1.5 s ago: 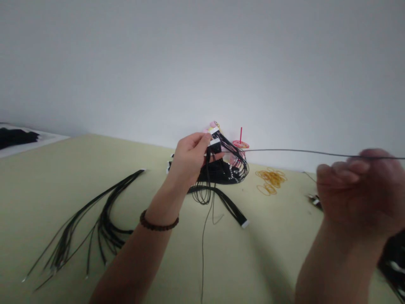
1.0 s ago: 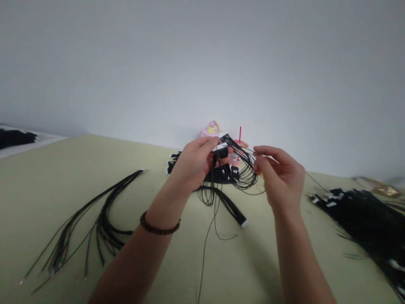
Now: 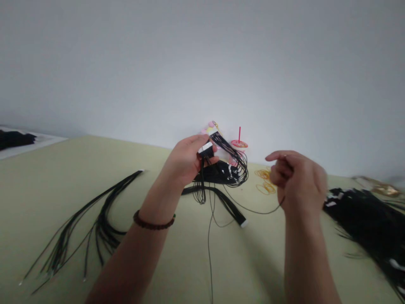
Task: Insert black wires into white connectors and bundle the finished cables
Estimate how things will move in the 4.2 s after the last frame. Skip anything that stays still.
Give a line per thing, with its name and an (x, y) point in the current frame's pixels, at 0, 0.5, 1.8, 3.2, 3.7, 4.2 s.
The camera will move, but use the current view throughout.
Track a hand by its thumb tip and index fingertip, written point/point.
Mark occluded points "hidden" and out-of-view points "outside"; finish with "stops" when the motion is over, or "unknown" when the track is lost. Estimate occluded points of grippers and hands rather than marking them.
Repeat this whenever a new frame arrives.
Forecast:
black wire harness with white connectors: (228, 159) (232, 169) (233, 175) (238, 151) (244, 152) (234, 150)
left hand: (208, 135)/(213, 141) (227, 142)/(233, 152) (237, 148)/(238, 158) (214, 137)/(219, 147) (221, 144)/(222, 156) (208, 134)/(215, 137)
right hand: (282, 153)/(270, 158) (248, 161)/(237, 148) (241, 161)/(242, 170) (247, 160)/(246, 164) (257, 156)/(259, 160) (235, 167)/(241, 163)

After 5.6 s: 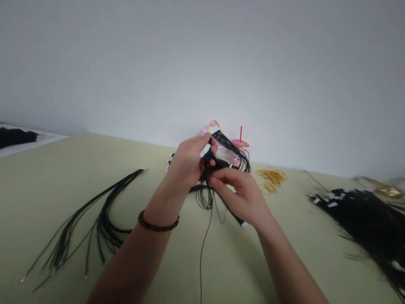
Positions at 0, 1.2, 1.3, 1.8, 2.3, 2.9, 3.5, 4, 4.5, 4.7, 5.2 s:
black wire harness with white connectors: (228, 157) (225, 160) (226, 160) (230, 176) (230, 179) (229, 181) (226, 166) (222, 161) (220, 160) (215, 160) (210, 158)
left hand: (211, 135)/(215, 143) (207, 131)/(210, 144) (209, 132)/(212, 146) (228, 140)/(231, 160) (231, 144)/(235, 163) (234, 149)/(236, 168) (217, 137)/(221, 149) (211, 135)/(215, 146) (206, 133)/(211, 141) (194, 130)/(199, 135) (191, 128)/(197, 135)
right hand: (211, 181)/(208, 186) (390, 159)/(356, 158) (388, 152)/(371, 151) (240, 165)/(237, 172) (239, 164)/(236, 170) (239, 163)/(235, 170) (238, 166)/(237, 160) (218, 180)/(216, 182) (218, 189)/(218, 193) (212, 197)/(217, 194) (302, 200)/(294, 187)

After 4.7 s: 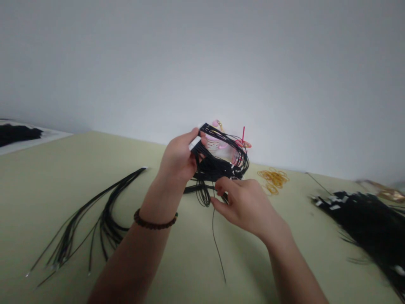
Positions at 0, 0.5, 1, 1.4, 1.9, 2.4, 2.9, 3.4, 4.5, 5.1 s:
black wire harness with white connectors: (218, 160) (214, 159) (226, 164) (228, 182) (228, 185) (228, 189) (229, 189) (228, 191) (237, 201) (244, 199)
left hand: (198, 130)/(203, 135) (195, 128)/(201, 135) (215, 134)/(217, 148) (233, 145)/(234, 164) (238, 150)/(239, 167) (241, 153)/(241, 171) (242, 157)/(239, 175) (238, 153)/(235, 172) (258, 174)/(246, 187) (238, 147)/(243, 171)
right hand: (215, 197)/(219, 194) (309, 203)/(301, 190) (371, 155)/(367, 150) (240, 167)/(235, 173) (241, 166)/(235, 173) (242, 167)/(236, 179) (242, 167)/(237, 180) (246, 162)/(247, 167) (271, 151)/(271, 150) (295, 152)/(294, 150)

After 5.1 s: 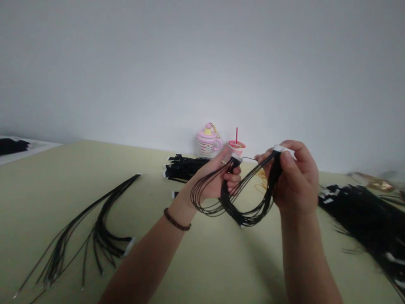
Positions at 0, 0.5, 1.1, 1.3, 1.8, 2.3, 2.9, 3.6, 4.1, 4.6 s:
black wire harness with white connectors: (237, 199) (237, 196) (211, 165) (206, 163) (217, 155) (212, 163) (199, 166) (194, 167) (119, 91) hidden
left hand: (230, 149)/(235, 172) (210, 144)/(211, 153) (161, 154)/(155, 152) (161, 154)/(158, 151) (181, 156)/(183, 152) (173, 157)/(173, 160) unknown
right hand: (281, 151)/(281, 148) (283, 155)/(282, 149) (253, 175)/(252, 165) (246, 163)/(247, 159) (262, 156)/(258, 159) (253, 161)/(254, 163) (233, 166)/(235, 164) (230, 166)/(232, 163) (244, 159)/(244, 159) (320, 198)/(330, 192)

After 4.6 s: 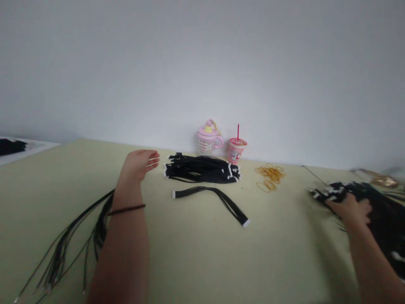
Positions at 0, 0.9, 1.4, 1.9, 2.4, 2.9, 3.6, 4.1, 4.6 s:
black wire harness with loose ends: hidden hidden hidden (398, 196) (276, 184) (221, 184) (241, 169) (215, 156) (192, 145)
right hand: (323, 196)/(334, 190) (367, 191)/(371, 193) unknown

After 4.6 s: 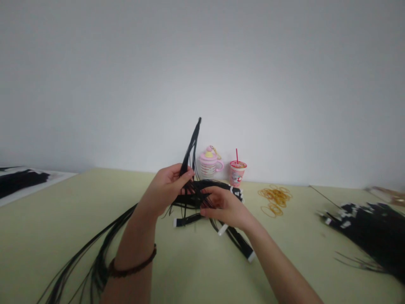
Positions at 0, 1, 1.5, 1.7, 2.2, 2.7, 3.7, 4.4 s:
black wire harness with loose ends: (192, 173) (215, 188) (234, 179) (226, 189) (215, 191) (222, 197) (222, 193) (223, 193)
left hand: (200, 172)/(194, 177) (217, 189)/(218, 190) (219, 203)/(216, 197) (225, 185)/(220, 188) (212, 178)/(207, 189) (228, 181)/(223, 190) (226, 190)/(231, 195) (238, 199)/(237, 172)
right hand: (198, 215)/(200, 193) (213, 191)/(213, 180) (233, 187)/(235, 189) (224, 194)/(227, 197) (225, 188)/(223, 192) (228, 183)/(231, 171) (228, 190)/(223, 188) (235, 190)/(234, 199)

